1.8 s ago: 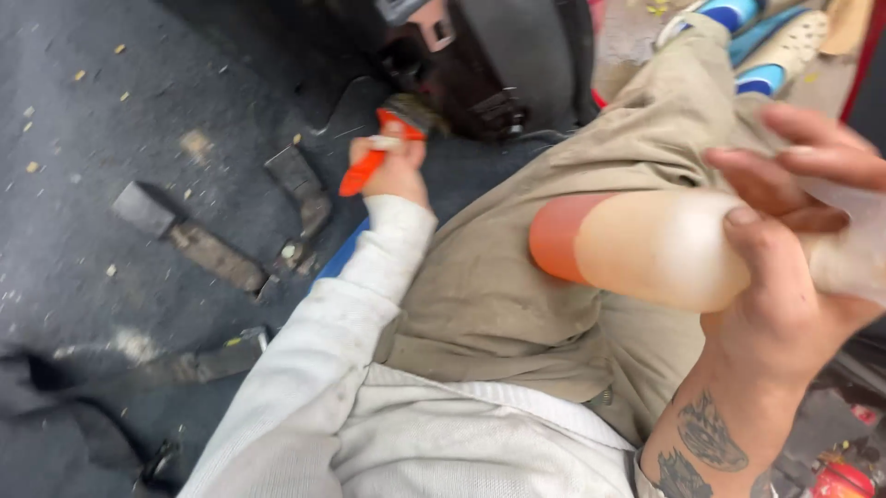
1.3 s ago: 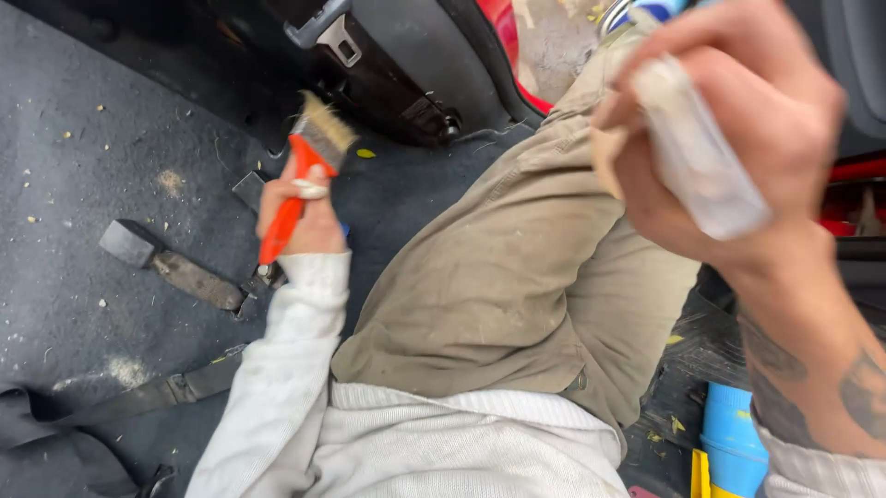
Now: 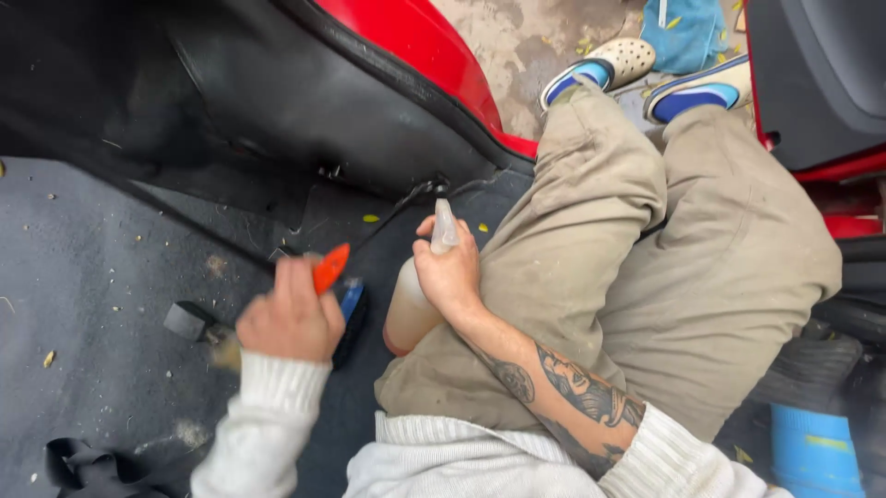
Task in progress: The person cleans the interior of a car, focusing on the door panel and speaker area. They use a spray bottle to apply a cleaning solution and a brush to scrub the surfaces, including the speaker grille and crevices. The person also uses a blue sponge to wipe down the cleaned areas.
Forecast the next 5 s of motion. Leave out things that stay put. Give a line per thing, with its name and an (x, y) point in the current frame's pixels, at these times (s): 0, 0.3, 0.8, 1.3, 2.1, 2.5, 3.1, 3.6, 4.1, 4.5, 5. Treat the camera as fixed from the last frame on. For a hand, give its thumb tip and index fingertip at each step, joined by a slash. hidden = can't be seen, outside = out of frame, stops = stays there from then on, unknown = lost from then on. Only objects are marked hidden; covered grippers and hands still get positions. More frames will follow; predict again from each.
orange-handled paintbrush: (284, 307) (305, 308) (314, 306) (306, 166) (401, 177) (396, 159) (385, 177) (436, 220) (428, 226) (431, 224) (438, 226)
translucent spray bottle: (421, 286) (417, 283) (410, 272) (372, 283) (390, 308) (390, 293) (400, 299) (423, 300) (431, 318) (434, 319) (444, 313)
black seat belt with metal tongue: (152, 203) (165, 211) (193, 195) (213, 161) (232, 194) (238, 196) (240, 193) (330, 202) stops
left hand: (316, 278)/(312, 258) (329, 297)/(326, 279) (330, 300)/(324, 278) (325, 177)/(324, 149) (373, 166)/(375, 154) (380, 148)/(376, 152) (379, 187)/(394, 178) (425, 243)/(428, 242) (418, 232)/(425, 234) (426, 236)/(432, 235) (428, 234)/(425, 241)
right hand: (423, 241)/(426, 229) (417, 239)/(416, 237) (403, 240)/(404, 231) (379, 299)/(365, 286) (383, 312)/(372, 298) (388, 304)/(381, 293) (397, 315)/(388, 299) (408, 304)/(407, 295) (419, 311)/(417, 297) (417, 316)/(415, 302) (427, 307)/(426, 299)

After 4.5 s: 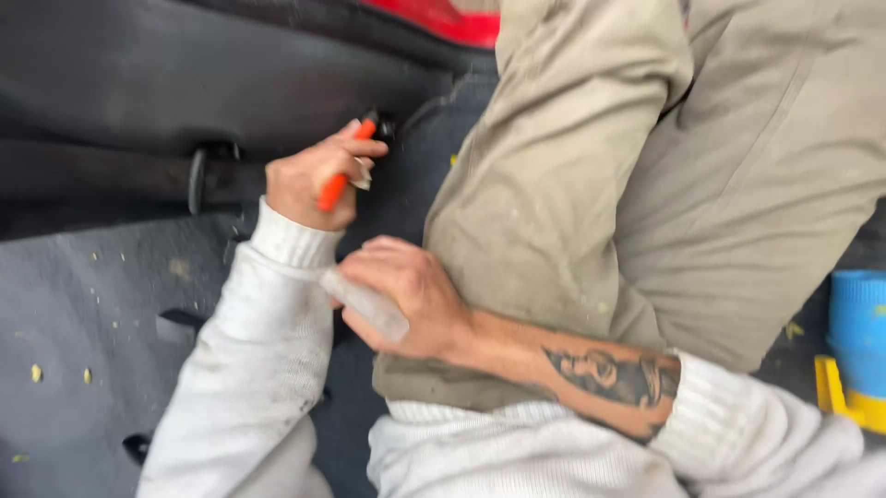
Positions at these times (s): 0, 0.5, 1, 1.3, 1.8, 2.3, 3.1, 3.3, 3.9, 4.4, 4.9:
orange-handled paintbrush: (353, 158) (358, 164) (373, 152) (364, 181) (384, 136) (392, 180) (296, 119) (314, 172) (376, 150) (408, 138) (322, 205)
translucent spray bottle: (371, 307) (381, 300) (392, 291) (394, 299) (406, 366) (563, 373) (608, 315) (626, 330) (689, 324) (655, 320) (555, 95)
left hand: (351, 176)/(358, 174) (348, 176)/(344, 192) (365, 174)/(358, 189) (354, 177)/(348, 191) (389, 188)/(390, 188) (411, 176)/(409, 177) (325, 180)/(311, 197) (326, 178)/(329, 203) (390, 139)/(393, 156) (427, 154)/(433, 148) (343, 223)/(344, 219)
right hand: (348, 307)/(339, 294) (358, 296)/(351, 289) (371, 338)/(362, 311) (377, 346)/(368, 323) outside/(409, 485) (607, 391)/(641, 374) (687, 342)/(714, 334) (699, 363)/(735, 351) (753, 455)/(790, 458) (730, 314)/(769, 312) (529, 92)/(501, 90)

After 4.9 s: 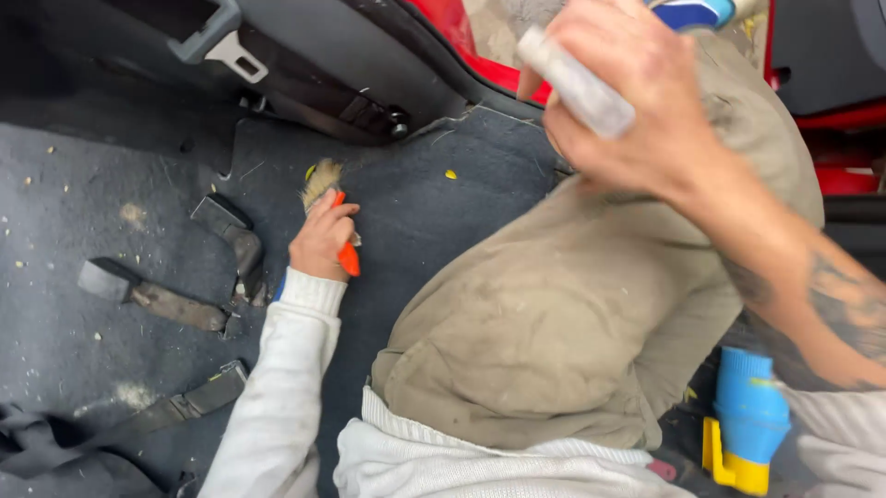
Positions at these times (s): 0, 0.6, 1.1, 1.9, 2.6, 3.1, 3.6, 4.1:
orange-handled paintbrush: (335, 214) (332, 210) (331, 210) (188, 150) (403, 101) (452, 120) (434, 131) (340, 69)
translucent spray bottle: (584, 104) (401, 244) (419, 220) (433, 181) (584, 128) (582, 113) (581, 122) (584, 139)
left hand: (352, 234)/(354, 231) (354, 223)/(354, 217) (347, 226)/(349, 217) (234, 130)/(190, 130) (409, 115)/(416, 108) (441, 126)/(448, 112) (412, 126)/(426, 115) (323, 60)/(337, 59)
right hand: (562, 101)/(543, 94) (416, 174)/(421, 173) (435, 153)/(434, 153) (423, 148)/(420, 139) (613, 89)/(633, 62) (606, 90)/(616, 68) (604, 96)/(611, 80) (604, 109)/(611, 91)

